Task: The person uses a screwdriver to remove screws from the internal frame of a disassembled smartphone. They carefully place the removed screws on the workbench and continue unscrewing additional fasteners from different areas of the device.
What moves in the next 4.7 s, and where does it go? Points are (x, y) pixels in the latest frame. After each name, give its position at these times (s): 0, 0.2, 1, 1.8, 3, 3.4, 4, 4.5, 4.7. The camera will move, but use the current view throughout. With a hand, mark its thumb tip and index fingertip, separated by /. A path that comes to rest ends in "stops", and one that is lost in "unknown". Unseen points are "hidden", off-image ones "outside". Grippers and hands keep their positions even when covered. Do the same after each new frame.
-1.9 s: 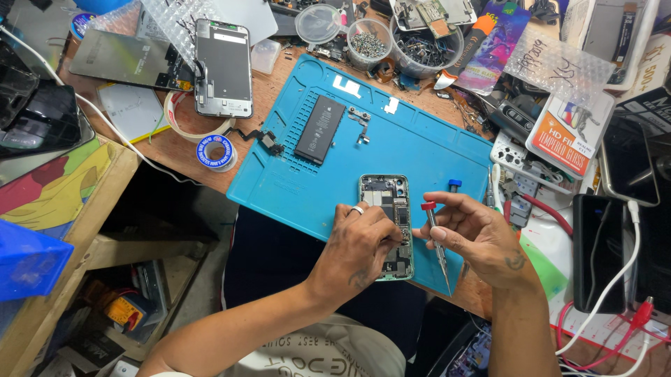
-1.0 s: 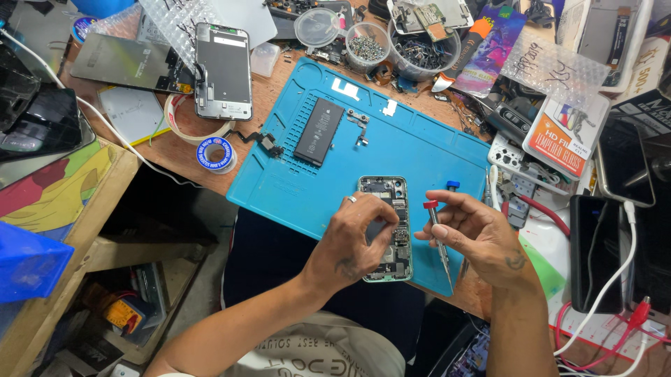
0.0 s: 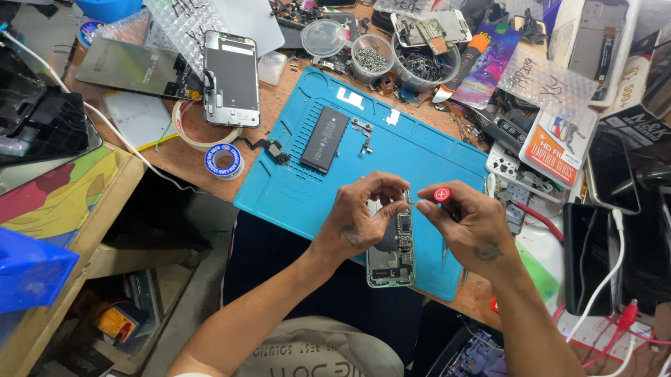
red-capped screwdriver: (450, 205) (436, 202) (445, 125) (443, 125) (462, 189) (457, 243) (468, 240) (479, 238) (479, 238)
left hand: (406, 207)/(406, 187) (404, 203)/(402, 184) (388, 185)/(391, 179) (387, 186)/(390, 180) unknown
right hand: (421, 207)/(422, 197) (417, 201)/(419, 200) (439, 129)/(447, 131) (433, 131)/(443, 129) (459, 168)/(456, 157) (457, 190)/(465, 162) (453, 198)/(458, 183) (463, 191)/(474, 180) (443, 203)/(463, 185)

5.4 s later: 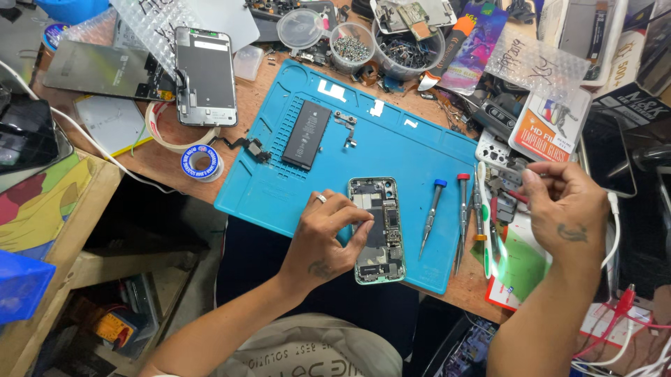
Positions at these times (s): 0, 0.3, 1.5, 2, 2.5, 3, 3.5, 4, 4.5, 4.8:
gray screwdriver with black cap: hidden hidden hidden (401, 214) (437, 209) (431, 218) (432, 232) (427, 242) stops
right hand: (523, 173)/(526, 167) (500, 185)/(506, 182) (470, 177)/(477, 171) (430, 236)/(424, 198) (424, 225)/(434, 209) (417, 227)/(450, 182) (418, 238)/(449, 206) (412, 246)/(442, 218) (407, 246)/(435, 222) (402, 244)/(435, 222)

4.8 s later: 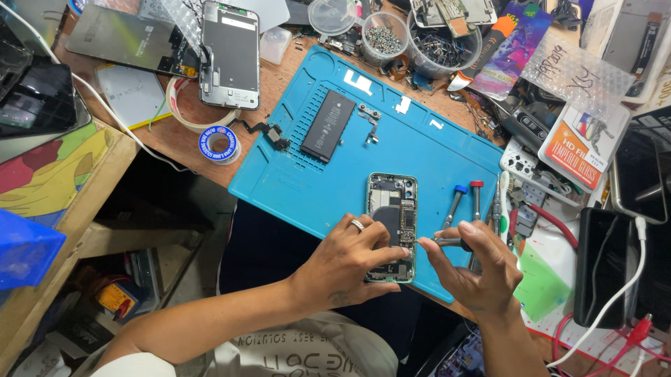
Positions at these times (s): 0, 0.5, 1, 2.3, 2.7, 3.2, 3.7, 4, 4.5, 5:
gray screwdriver with black cap: (448, 242) (447, 235) (447, 236) (445, 239) (445, 240) (447, 238) (449, 235) (447, 240) (448, 237) (450, 227)
right hand: (423, 240)/(465, 220) (429, 238)/(470, 215) (425, 241)/(465, 216) (435, 243)/(461, 226) (433, 245)/(459, 231) (440, 239)/(463, 222) (450, 236)/(474, 212) (439, 244)/(465, 226) (437, 240)/(465, 221) (439, 236)/(476, 204)

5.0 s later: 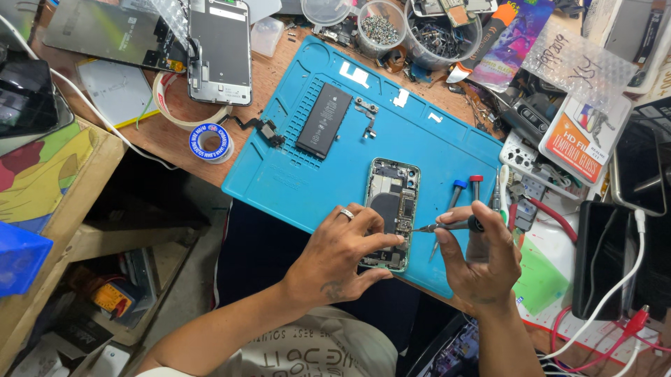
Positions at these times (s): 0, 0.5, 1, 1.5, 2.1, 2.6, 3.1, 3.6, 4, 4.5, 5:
gray screwdriver with black cap: (449, 225) (454, 226) (471, 226) (495, 220) (495, 201) (499, 201) stops
left hand: (388, 283)/(400, 243) (399, 280)/(399, 240) (417, 238)/(413, 223) (412, 214)/(408, 211) (421, 191)/(414, 186) (457, 126)/(463, 129) (459, 120)/(463, 123) (465, 128)/(462, 126) (461, 124)/(462, 127) (452, 124)/(460, 131) (446, 124)/(458, 128)
right hand: (437, 234)/(475, 202) (444, 231)/(488, 202) (463, 229)/(518, 204) (481, 223)/(541, 204) (483, 205)/(526, 166) (488, 201)/(533, 164) stops

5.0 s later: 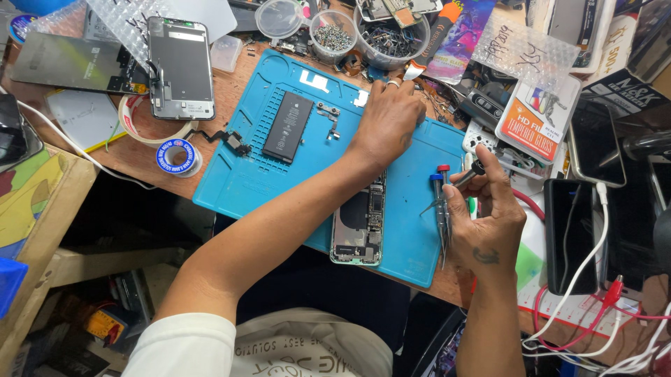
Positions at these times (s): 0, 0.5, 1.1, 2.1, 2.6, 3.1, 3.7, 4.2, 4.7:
gray screwdriver with black cap: (458, 183) (457, 183) (457, 183) (407, 175) (408, 176) (408, 175) (405, 176) stops
left hand: (404, 121)/(416, 123) (406, 128)/(416, 128) (406, 128)/(421, 122) (345, 194)/(361, 182) stops
right hand: (446, 188)/(480, 148) (446, 188)/(480, 146) (446, 187)/(479, 147) (397, 182)/(425, 148) (400, 180)/(429, 149) (396, 178)/(429, 147) (389, 181)/(420, 154) (392, 182)/(424, 153) (385, 185)/(414, 164)

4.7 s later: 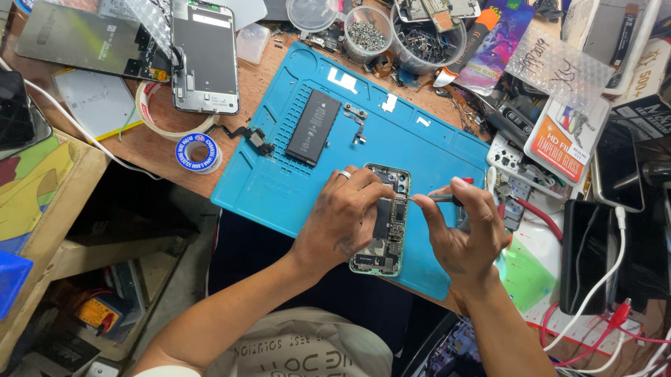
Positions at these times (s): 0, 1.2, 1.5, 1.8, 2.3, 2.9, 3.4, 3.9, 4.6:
gray screwdriver with black cap: (440, 198) (447, 201) (446, 200) (444, 197) (448, 194) (463, 196) (535, 187) (554, 184) (521, 187)
left hand: (374, 205)/(390, 196) (373, 207)/(389, 198) (374, 207)/(388, 198) (375, 207)/(390, 198) (375, 207)/(389, 197) (406, 213)/(402, 197) (431, 182)/(424, 182) (442, 126)/(449, 126) (432, 118)/(438, 120)
right hand: (417, 200)/(455, 184) (433, 203)/(461, 183) (432, 202)/(461, 182) (430, 204)/(466, 177) (438, 200)/(475, 169) (455, 200)/(505, 173) (522, 190)/(595, 177) (546, 184)/(618, 175) (510, 190)/(575, 177)

